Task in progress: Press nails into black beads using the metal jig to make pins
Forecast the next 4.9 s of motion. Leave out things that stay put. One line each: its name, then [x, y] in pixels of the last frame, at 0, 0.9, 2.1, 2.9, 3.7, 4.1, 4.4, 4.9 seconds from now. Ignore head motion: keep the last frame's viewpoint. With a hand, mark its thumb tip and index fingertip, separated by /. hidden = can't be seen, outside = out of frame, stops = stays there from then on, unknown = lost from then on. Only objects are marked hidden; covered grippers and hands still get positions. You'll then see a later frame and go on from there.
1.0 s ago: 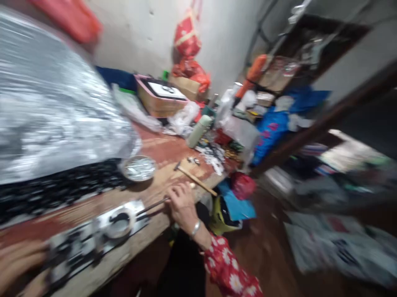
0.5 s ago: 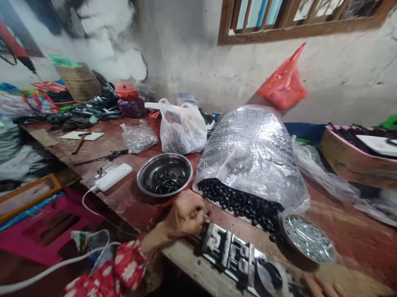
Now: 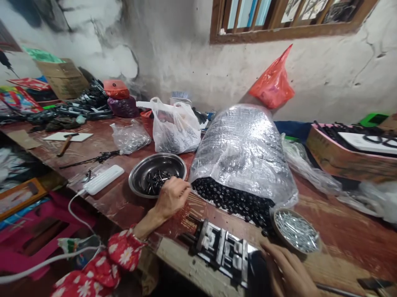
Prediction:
left hand: [189, 188]/[190, 189] [206, 209]/[209, 204] [209, 245]/[212, 243] [215, 198]/[217, 194] [214, 201]/[220, 198] [213, 234]/[218, 233] [213, 232]/[215, 232] [212, 230]/[213, 231]
right hand: [263, 261]/[258, 243] [224, 207]/[225, 204] [235, 261]/[232, 260] [232, 204]/[231, 203] [253, 251]/[246, 240] [252, 267]/[242, 259] [241, 248]/[235, 246] [238, 244]/[234, 240]

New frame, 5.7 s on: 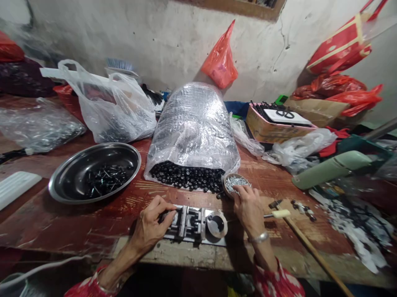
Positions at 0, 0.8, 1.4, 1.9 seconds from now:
left hand: [172, 211]/[176, 210] [171, 211]/[174, 206] [173, 222]/[184, 220] [174, 226]/[185, 222]
right hand: [233, 191]/[231, 190] [241, 192]/[238, 198] [202, 213]/[200, 220] [194, 216]/[190, 220]

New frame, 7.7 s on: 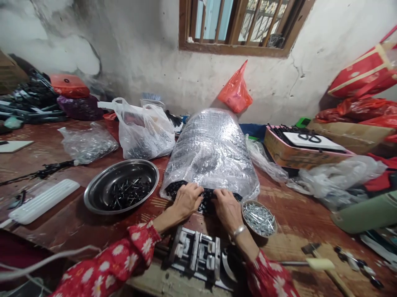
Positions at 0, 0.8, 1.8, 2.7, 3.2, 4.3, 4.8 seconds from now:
left hand: [201, 197]/[202, 194] [193, 221]/[197, 219] [181, 251]/[187, 247] [182, 251]/[185, 252] [183, 248]/[184, 250] stops
right hand: [216, 197]/[214, 196] [228, 247]/[222, 240] [214, 262]/[208, 254] [208, 267]/[200, 255] [207, 264]/[202, 256] [211, 263]/[205, 257] [208, 260]/[207, 262]

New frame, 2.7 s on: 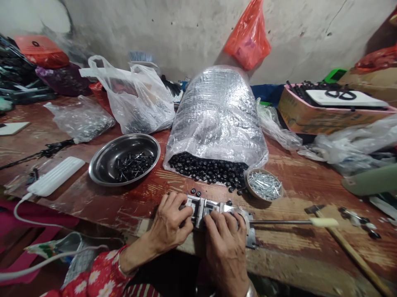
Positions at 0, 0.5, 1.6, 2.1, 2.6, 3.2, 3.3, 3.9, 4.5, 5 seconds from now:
black bead: [198, 194] [198, 194] [198, 194] [198, 194] [198, 194] [198, 194] [201, 194] [216, 195] hidden hidden
left hand: [188, 215]/[190, 216] [189, 213]/[190, 214] [188, 214]/[190, 214] [187, 213]/[191, 213] [187, 214]/[191, 214] [191, 188]/[194, 190] [195, 188]/[196, 189] [187, 192]/[193, 190] [188, 206]/[196, 203] [189, 203]/[198, 202]
right hand: [213, 227]/[205, 218] [211, 225]/[207, 219] [215, 224]/[210, 220] [212, 222]/[211, 223] [213, 223]/[212, 225] [210, 194]/[209, 197] [204, 191]/[205, 194] [216, 197]/[216, 199] [216, 208]/[214, 210] [213, 209]/[214, 215]

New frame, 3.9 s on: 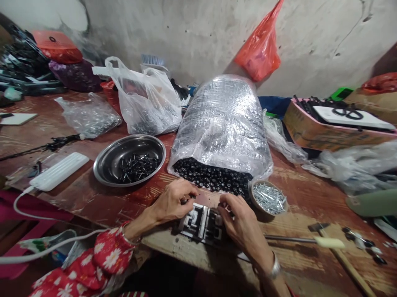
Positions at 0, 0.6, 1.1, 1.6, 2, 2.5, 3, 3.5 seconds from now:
silver nail: hidden hidden hidden hidden hidden [273, 191] [215, 213] hidden
left hand: [191, 199]/[197, 197] [191, 213]/[199, 210] [192, 210]/[200, 210] [191, 210]/[199, 208] [190, 210]/[200, 208] [190, 210]/[199, 207] [212, 222]/[216, 221] [195, 221]/[205, 222]
right hand: [221, 206]/[220, 209] [219, 218]/[217, 220] [216, 219]/[217, 225] [266, 193]/[262, 190] [263, 191]/[259, 191] [276, 193]/[273, 195] [226, 219]/[224, 221] [217, 216]/[214, 217]

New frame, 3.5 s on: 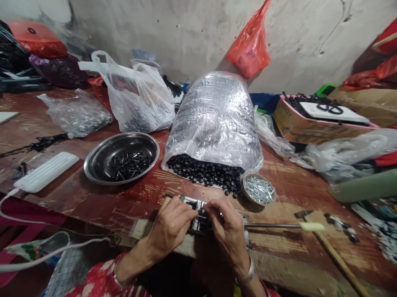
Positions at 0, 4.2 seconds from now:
metal jig lever with cream handle: [282, 226] [279, 260]
right hand: [210, 208]/[207, 209] [286, 263]/[276, 254]

